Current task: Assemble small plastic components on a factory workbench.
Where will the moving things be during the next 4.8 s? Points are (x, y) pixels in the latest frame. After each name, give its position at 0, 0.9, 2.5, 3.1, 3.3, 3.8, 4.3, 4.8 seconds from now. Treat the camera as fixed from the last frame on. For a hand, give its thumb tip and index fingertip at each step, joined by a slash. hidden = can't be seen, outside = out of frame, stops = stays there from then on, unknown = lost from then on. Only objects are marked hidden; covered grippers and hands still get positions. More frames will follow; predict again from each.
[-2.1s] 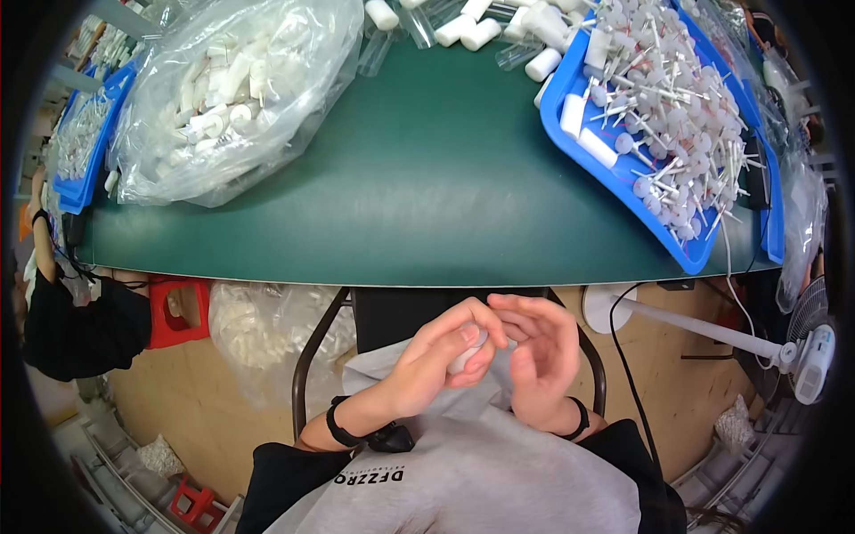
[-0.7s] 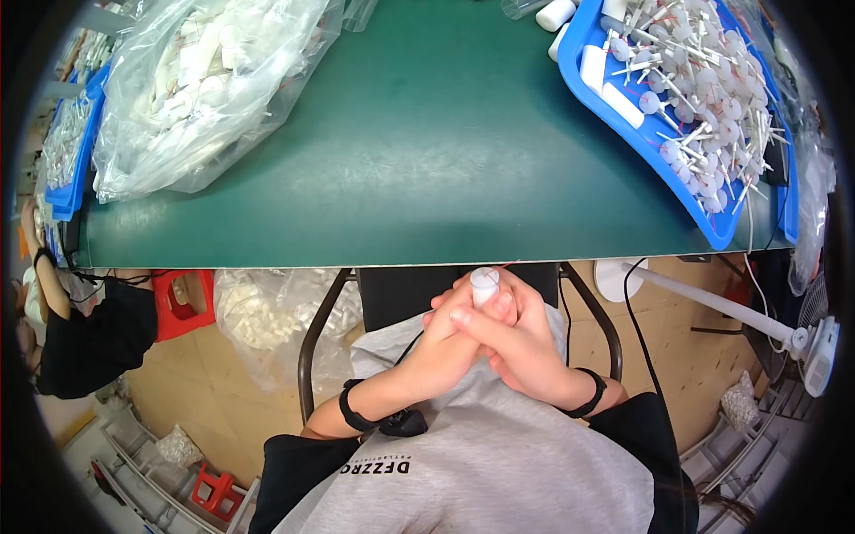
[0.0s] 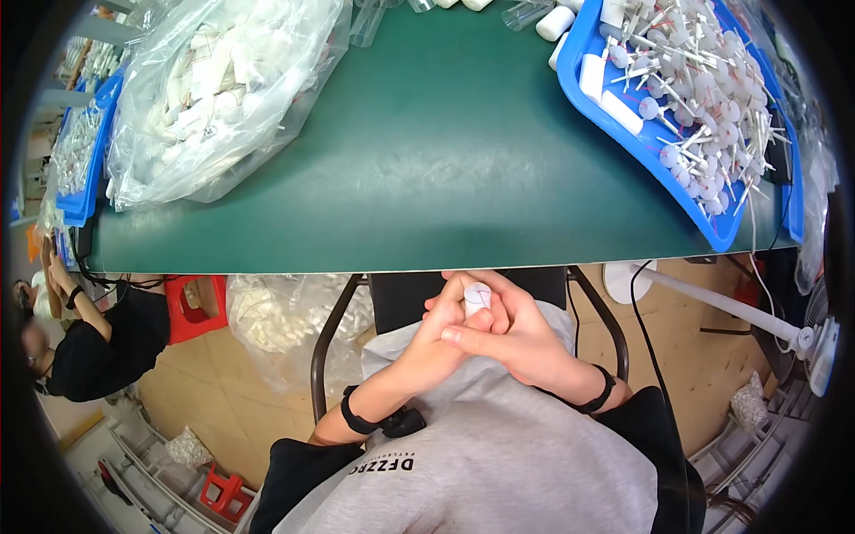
white plastic shell: (621, 112) (621, 112) (621, 112) (619, 111) (605, 116) (490, 206) (484, 229) (507, 245)
white stem with round cap and red wire: hidden hidden hidden hidden hidden hidden (660, 176) (574, 259)
left hand: (482, 306)/(493, 296) (475, 283)/(489, 297) (111, 130)/(161, 89) (528, 236)/(527, 194) (562, 189)/(551, 150) (494, 197)/(497, 169) (483, 211)/(508, 138) (520, 275)/(509, 192)
right hand: (450, 333)/(447, 285) (451, 308)/(483, 301) (546, 306)/(528, 314) (619, 125)/(631, 106) (604, 151)/(614, 123) (653, 128)/(657, 96) (676, 167)/(666, 120) (606, 246)/(582, 188)

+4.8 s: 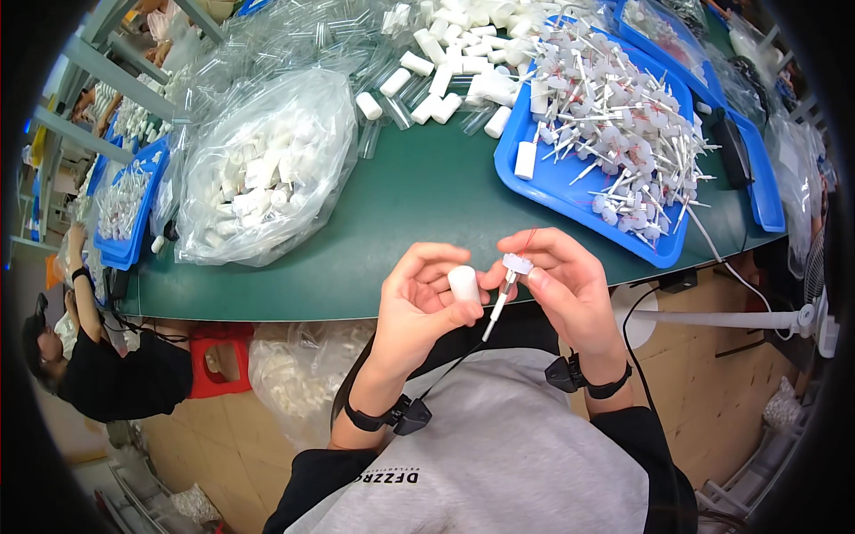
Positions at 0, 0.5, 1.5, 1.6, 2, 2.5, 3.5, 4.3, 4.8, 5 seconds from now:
white plastic shell: (464, 286) (464, 278) (477, 291) (471, 288) (472, 284) (515, 267) (556, 246) (516, 260) (502, 276) (493, 277)
white stem with round cap and red wire: (505, 287) (491, 283) (474, 281) (471, 278) (472, 274) (522, 254) (579, 245) (537, 254) (519, 275) (516, 275)
clear plastic tube: hidden hidden hidden hidden hidden hidden (457, 199) (472, 274) (469, 280) (460, 280)
white plastic shell: (498, 121) (498, 121) (498, 121) (498, 121) (498, 121) (498, 121) (483, 159) stops
left hand: (475, 305)/(463, 252) (471, 293)/(471, 248) (472, 293)/(472, 245) (474, 292)/(469, 239) (472, 289)/(459, 260) (488, 258)/(484, 248) (448, 219)/(433, 207) (456, 294)/(454, 280) (480, 288)/(454, 282) (481, 291)/(451, 285)
right hand: (526, 275)/(504, 242) (503, 283)/(495, 250) (476, 276)/(479, 255) (477, 272)/(475, 251) (485, 273)/(474, 253) (511, 276)/(513, 243) (546, 261)/(562, 226) (503, 274)/(516, 242) (491, 283)/(499, 261) (482, 287)/(490, 262)

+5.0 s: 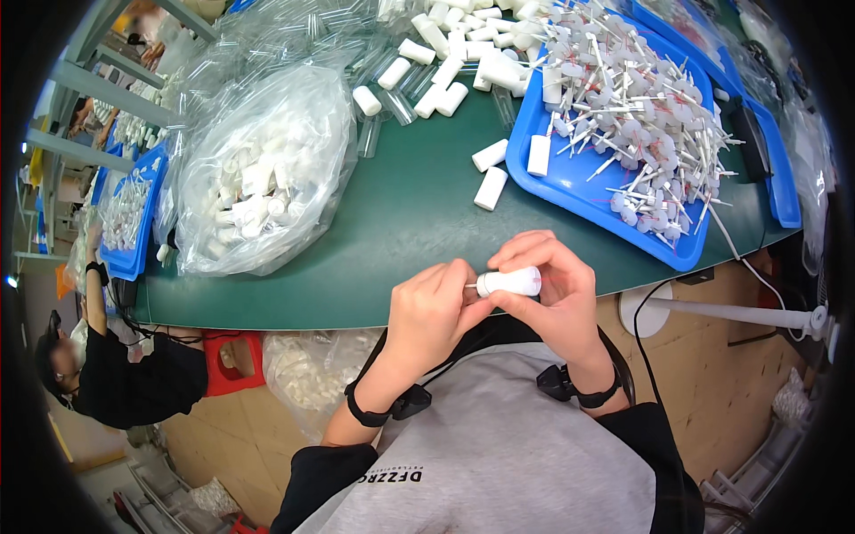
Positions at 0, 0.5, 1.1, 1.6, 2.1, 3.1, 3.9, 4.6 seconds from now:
white plastic shell: (505, 283) (480, 289) (481, 317) (486, 348) (476, 343) (477, 323) (463, 342) (471, 336)
white stem with round cap and red wire: (529, 280) (492, 282) (486, 300) (488, 331) (474, 332) (477, 317) (464, 330) (471, 329)
left hand: (492, 296)/(461, 290) (490, 296)/(470, 283) (475, 295)/(493, 333) (490, 333)/(506, 351) (486, 337)/(490, 356) (492, 313)/(499, 337) (470, 342)/(481, 346) (482, 343)/(489, 340)
right hand: (493, 295)/(501, 269) (481, 299)/(472, 267) (493, 290)/(454, 273) (497, 335)/(478, 306) (462, 375)/(480, 323) (457, 329)/(461, 331) (454, 367)/(455, 339) (447, 343)/(451, 329)

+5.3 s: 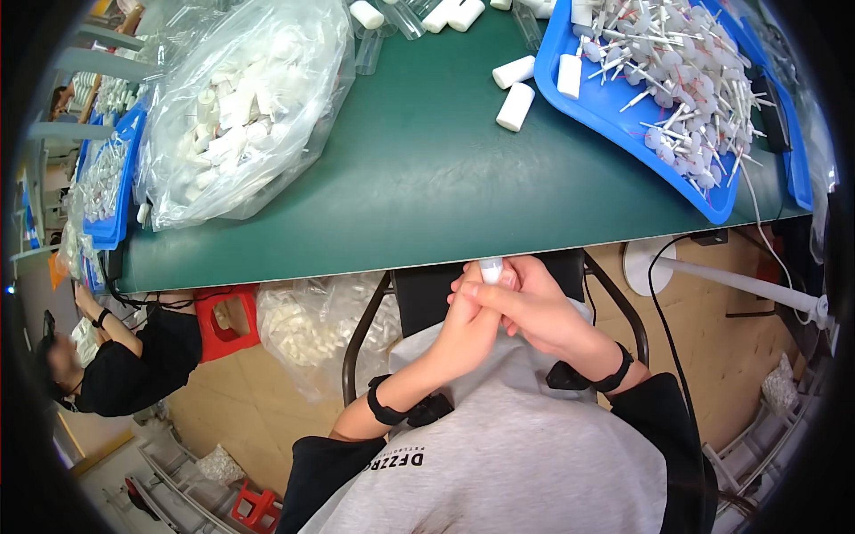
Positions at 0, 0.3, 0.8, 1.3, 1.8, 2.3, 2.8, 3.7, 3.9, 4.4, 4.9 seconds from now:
white plastic shell: (490, 274) (487, 289) (473, 285) (477, 286) (299, 200) hidden hidden hidden hidden hidden hidden
white stem with round cap and red wire: (490, 263) (487, 278) (473, 273) (476, 276) (292, 181) hidden hidden hidden hidden hidden hidden
clear plastic tube: hidden (487, 324) (449, 308) (393, 282) (312, 242) hidden hidden hidden hidden hidden hidden
white plastic shell: (514, 107) (514, 107) (514, 107) (514, 107) (514, 107) (514, 107) (514, 107) (514, 160) (519, 171) (506, 184) (503, 185)
white stem with round cap and red wire: hidden hidden hidden hidden hidden hidden hidden (651, 96) (639, 103) (580, 139) (585, 158)
left hand: (505, 278)/(511, 277) (488, 292)/(502, 279) (473, 286)/(493, 286) (484, 288)/(494, 288) (283, 219)/(335, 203) (226, 163)/(239, 119) (515, 138)/(492, 91) (516, 178)/(520, 160) (517, 189)/(525, 161) (507, 200)/(514, 151) (506, 193)/(491, 139)
right hand: (469, 289)/(466, 272) (476, 301)/(469, 278) (465, 313)/(461, 286) (457, 304)/(449, 280) (424, 359)/(423, 328) (494, 295)/(497, 274) (654, 121)/(641, 103) (678, 97)/(675, 85) (667, 115)/(657, 97) (585, 172)/(584, 137) (573, 162)/(592, 124)

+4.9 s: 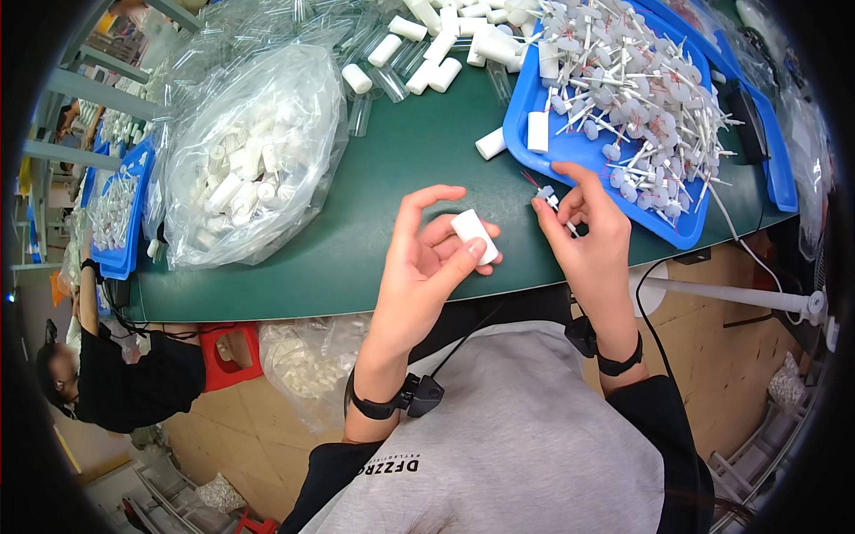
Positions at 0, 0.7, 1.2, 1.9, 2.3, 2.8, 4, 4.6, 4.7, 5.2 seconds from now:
white plastic shell: (474, 236) (486, 247) (502, 258) (510, 267) (502, 270) (498, 270) (519, 242) (524, 262) (528, 265) (519, 289)
white stem with round cap and red wire: (552, 203) (558, 231) (517, 272) (507, 259) (501, 252) (499, 249) (526, 223) (547, 253) (553, 259) (543, 284)
clear plastic tube: (358, 115) (358, 115) (358, 115) (358, 115) (358, 115) (358, 115) (391, 150) (468, 263) (471, 266) (483, 299)
left hand: (477, 243)/(464, 196) (484, 256)/(485, 214) (499, 268)/(499, 227) (501, 281)/(502, 233) (499, 278)/(500, 236) (497, 268)/(489, 228) (409, 163)/(389, 138) (473, 275)/(475, 241) (478, 285)/(481, 248) (501, 310)/(499, 278)
right hand: (541, 208)/(557, 171) (552, 235)/(572, 216) (508, 279)/(520, 250) (494, 261)/(509, 238) (503, 249)/(505, 231) (507, 260)/(508, 233) (513, 245)/(517, 214) (521, 278)/(536, 233) (524, 280)/(547, 237) (516, 303)/(533, 264)

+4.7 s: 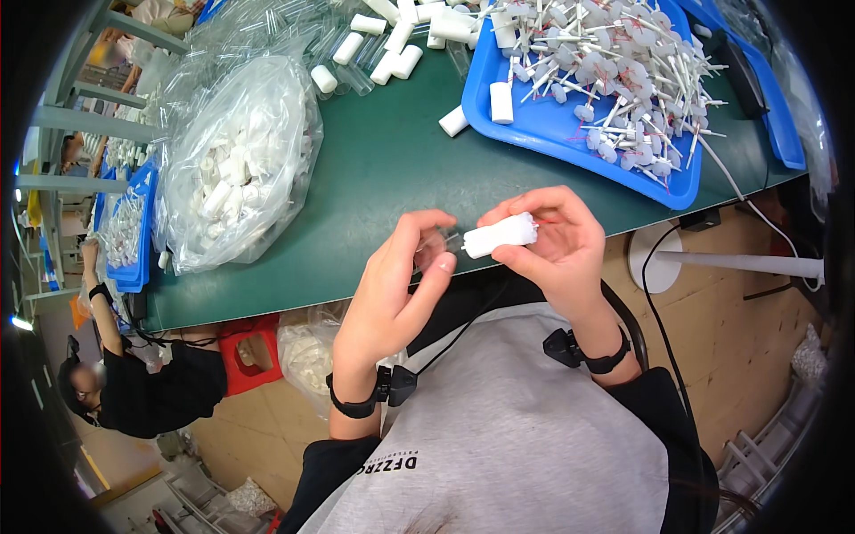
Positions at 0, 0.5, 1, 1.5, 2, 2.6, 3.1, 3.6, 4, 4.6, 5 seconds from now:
white plastic shell: (494, 236) (490, 262) (474, 271) (483, 283) (473, 309) (446, 326) (463, 289) (463, 294) (468, 291) (465, 285) (460, 298)
white stem with round cap and red wire: (524, 228) (518, 256) (499, 267) (504, 274) (484, 304) (452, 314) (461, 280) (464, 286) (468, 285) (465, 279) (460, 286)
clear plastic tube: (440, 243) (450, 275) (440, 285) hidden hidden hidden hidden hidden hidden hidden hidden
left hand: (451, 262)/(451, 225) (479, 287)/(472, 253) (483, 290)/(464, 275) (491, 301)/(479, 282) (487, 326)/(479, 300) (436, 304)/(465, 331) (463, 289)/(477, 311) (468, 289)/(475, 308) (477, 287)/(488, 295) (480, 282)/(490, 285) (475, 288)/(488, 300)
right hand: (495, 253)/(514, 206) (489, 277)/(499, 235) (472, 293)/(480, 245) (514, 269)/(448, 262) (494, 303)/(445, 271) (446, 322)/(436, 295) (446, 316)/(448, 288) (441, 307)/(443, 290) (456, 303)/(452, 290) (455, 295)/(450, 292) (450, 322)/(447, 291)

